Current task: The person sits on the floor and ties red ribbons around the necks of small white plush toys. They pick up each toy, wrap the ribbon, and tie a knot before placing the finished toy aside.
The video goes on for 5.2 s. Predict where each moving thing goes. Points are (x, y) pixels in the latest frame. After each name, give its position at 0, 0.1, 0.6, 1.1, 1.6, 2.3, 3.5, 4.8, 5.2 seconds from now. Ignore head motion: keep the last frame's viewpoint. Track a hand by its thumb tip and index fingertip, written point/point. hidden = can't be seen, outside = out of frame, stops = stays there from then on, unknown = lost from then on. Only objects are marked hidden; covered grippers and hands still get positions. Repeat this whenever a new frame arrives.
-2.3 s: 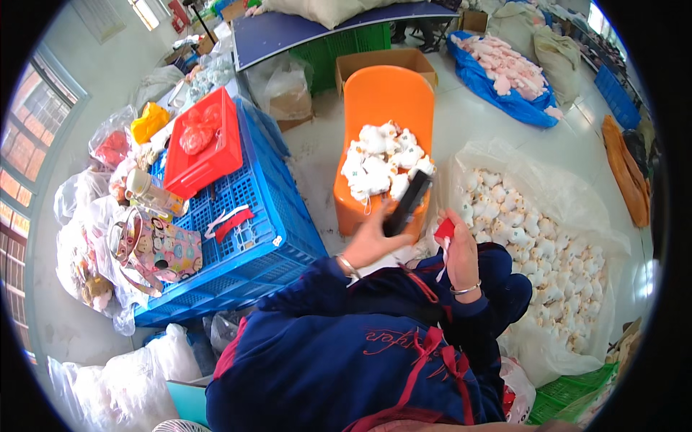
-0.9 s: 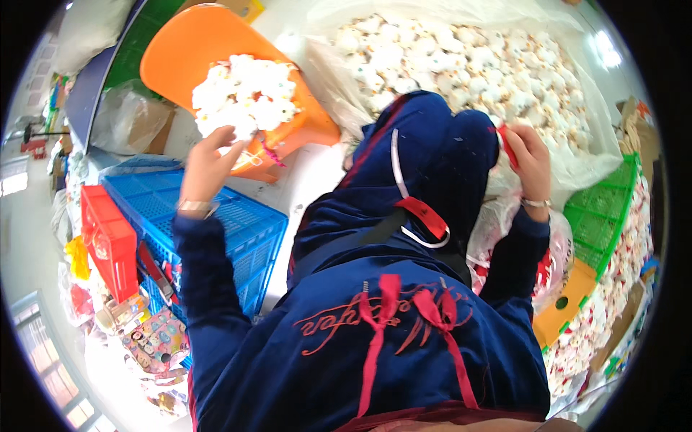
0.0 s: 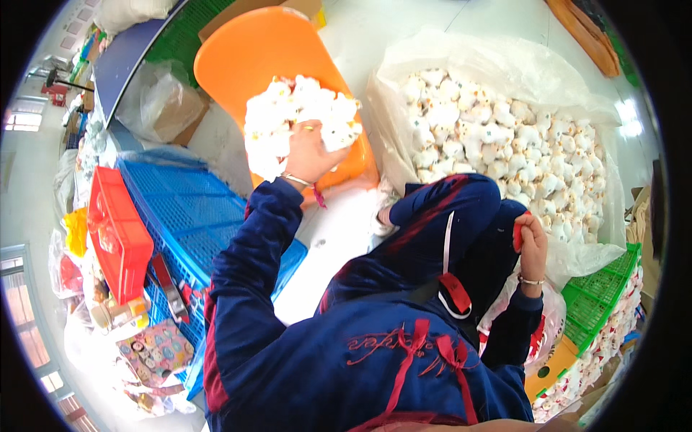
small red cape with white ribbon: (519, 234) (516, 232) (507, 234) (504, 235) (516, 241) (514, 235) (488, 293) hidden (506, 245)
white plush goat toy: hidden hidden (274, 93) (259, 82) (265, 99) (257, 106) (469, 251) (494, 239) (489, 226)
white plush goat toy: hidden hidden hidden (274, 104) (280, 111) (276, 104) (452, 283) (441, 272) (441, 272)
left hand: (343, 152)/(325, 132) (326, 130)/(305, 111) (319, 120)/(297, 111) (267, 84)/(255, 87) (269, 103)/(261, 99) (252, 98)/(255, 103) (481, 260)/(481, 240) (499, 256)/(495, 235) (502, 231)/(488, 216)
right hand: (523, 224)/(516, 222) (519, 227)/(512, 225) (508, 227)/(501, 227) (504, 229)/(496, 229) (514, 240)/(508, 238) (512, 237)/(504, 234) (492, 297)/(486, 293) (482, 266)/(492, 248) (501, 250)/(500, 244)

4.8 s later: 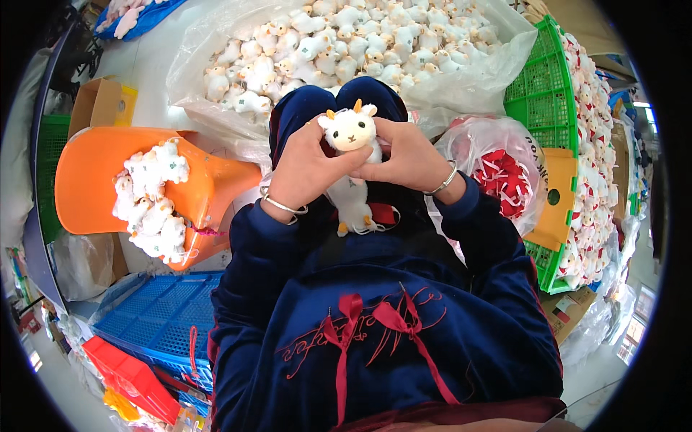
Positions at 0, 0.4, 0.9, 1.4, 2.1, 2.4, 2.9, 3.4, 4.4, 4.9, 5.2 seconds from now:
small red cape with white ribbon: hidden (376, 127) (365, 123) (359, 116) (353, 103) (353, 103) (349, 99) (330, 111) (334, 115) (340, 105) (336, 107)
white plush goat toy: (353, 135) (347, 125) (344, 127) (346, 125) (347, 121) (348, 120) (349, 121) (344, 123) stops
left hand: (364, 147)/(348, 131) (355, 121)/(338, 119) (350, 134)/(328, 146) (352, 133)/(330, 140) (338, 113)/(333, 124) (339, 112)/(337, 122) (350, 112)/(355, 107) (339, 113)/(339, 109) (341, 115)/(338, 109) (340, 109)/(340, 101) (337, 107)/(335, 99)
right hand: (354, 172)/(359, 145) (372, 138)/(371, 132) (368, 128)/(367, 127) (360, 117)/(362, 119) (350, 107)/(355, 104) (350, 110)/(355, 109) (341, 106)/(340, 105) (349, 107)/(334, 98) (347, 86)/(340, 87) (349, 97)/(343, 108) (344, 107)/(347, 107)

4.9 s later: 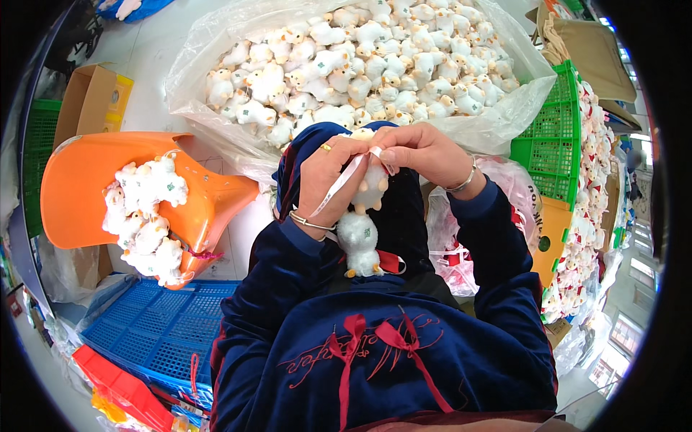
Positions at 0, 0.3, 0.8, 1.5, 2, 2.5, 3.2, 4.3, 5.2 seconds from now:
small red cape with white ribbon: (368, 156) (362, 155) (365, 158) (376, 159) (365, 152) (363, 150) (378, 159) (361, 169) (380, 164)
left hand: (366, 158)/(366, 148) (362, 155)/(361, 146) (362, 162)/(362, 151) (360, 156)/(360, 148) (359, 152)/(360, 147) (361, 149)/(359, 147) (365, 165)/(366, 154) (362, 168)/(360, 159) (376, 173)/(371, 168)
right hand: (381, 153)/(372, 161) (371, 158)/(372, 156) (367, 158)/(369, 152) (379, 141)/(382, 144) (375, 155)/(373, 164) (373, 158)/(375, 152) (387, 154)/(393, 155) (373, 168)/(382, 158) (383, 161)/(382, 155)

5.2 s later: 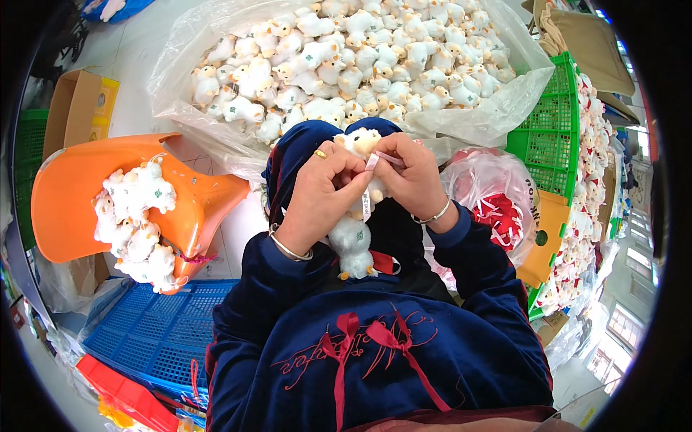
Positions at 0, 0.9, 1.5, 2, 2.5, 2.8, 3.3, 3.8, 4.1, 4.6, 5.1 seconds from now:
small red cape with white ribbon: (372, 163) (378, 161) (385, 153) (390, 157) (384, 162) (384, 162) (383, 162) (389, 162) (385, 158) (384, 158) (377, 154)
white plush goat toy: (364, 165) (374, 169) stops
left hand: (368, 173)/(363, 168) (379, 169)/(380, 153) (383, 162)/(384, 151) (383, 163)/(383, 157) (377, 170)/(373, 168) (376, 172)/(372, 171) (374, 162)/(368, 167) (377, 167)/(373, 166) (376, 165)/(372, 164) stops
right hand: (375, 160)/(373, 154) (384, 156)/(382, 157) (389, 151)/(387, 152) (399, 136)/(394, 141) (392, 152)/(396, 152) (398, 150)/(405, 147) (396, 197)/(400, 192) (419, 146)/(406, 164) (383, 155)/(383, 165) (418, 129)/(402, 157) (398, 153)/(383, 149)

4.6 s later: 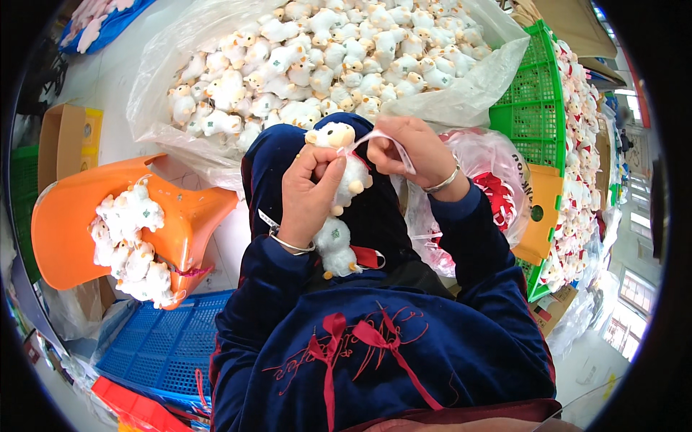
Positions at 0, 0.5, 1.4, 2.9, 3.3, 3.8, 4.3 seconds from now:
small red cape with white ribbon: (350, 151) (343, 148) (356, 152) (355, 157) (356, 157) (355, 155) (364, 157)
left hand: (341, 162)/(340, 161) (339, 160)/(337, 159) (345, 160)/(343, 157) (348, 161)/(346, 158) (347, 161)/(346, 159) (348, 161)/(347, 158) (356, 167)/(352, 164)
right hand: (380, 118)/(367, 148) (364, 145)/(347, 143) (366, 150)/(372, 146) (354, 157)/(352, 149) (359, 152)/(358, 146) (356, 146)/(354, 141) (357, 145)/(359, 141)

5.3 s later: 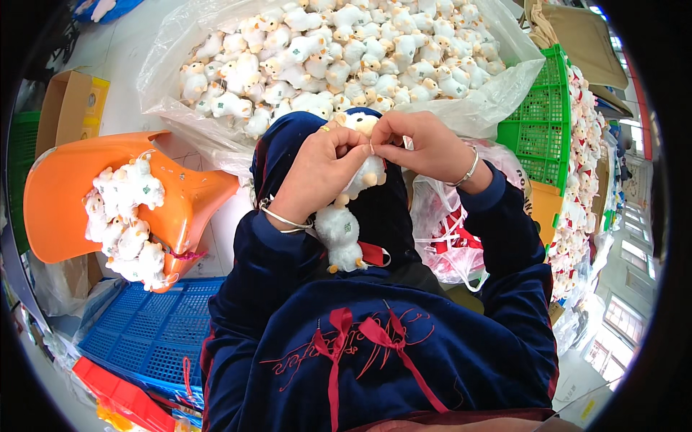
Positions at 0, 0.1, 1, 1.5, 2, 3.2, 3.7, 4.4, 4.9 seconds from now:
left hand: (370, 150)/(366, 150) (372, 151)/(365, 151) (365, 158)/(363, 151) stops

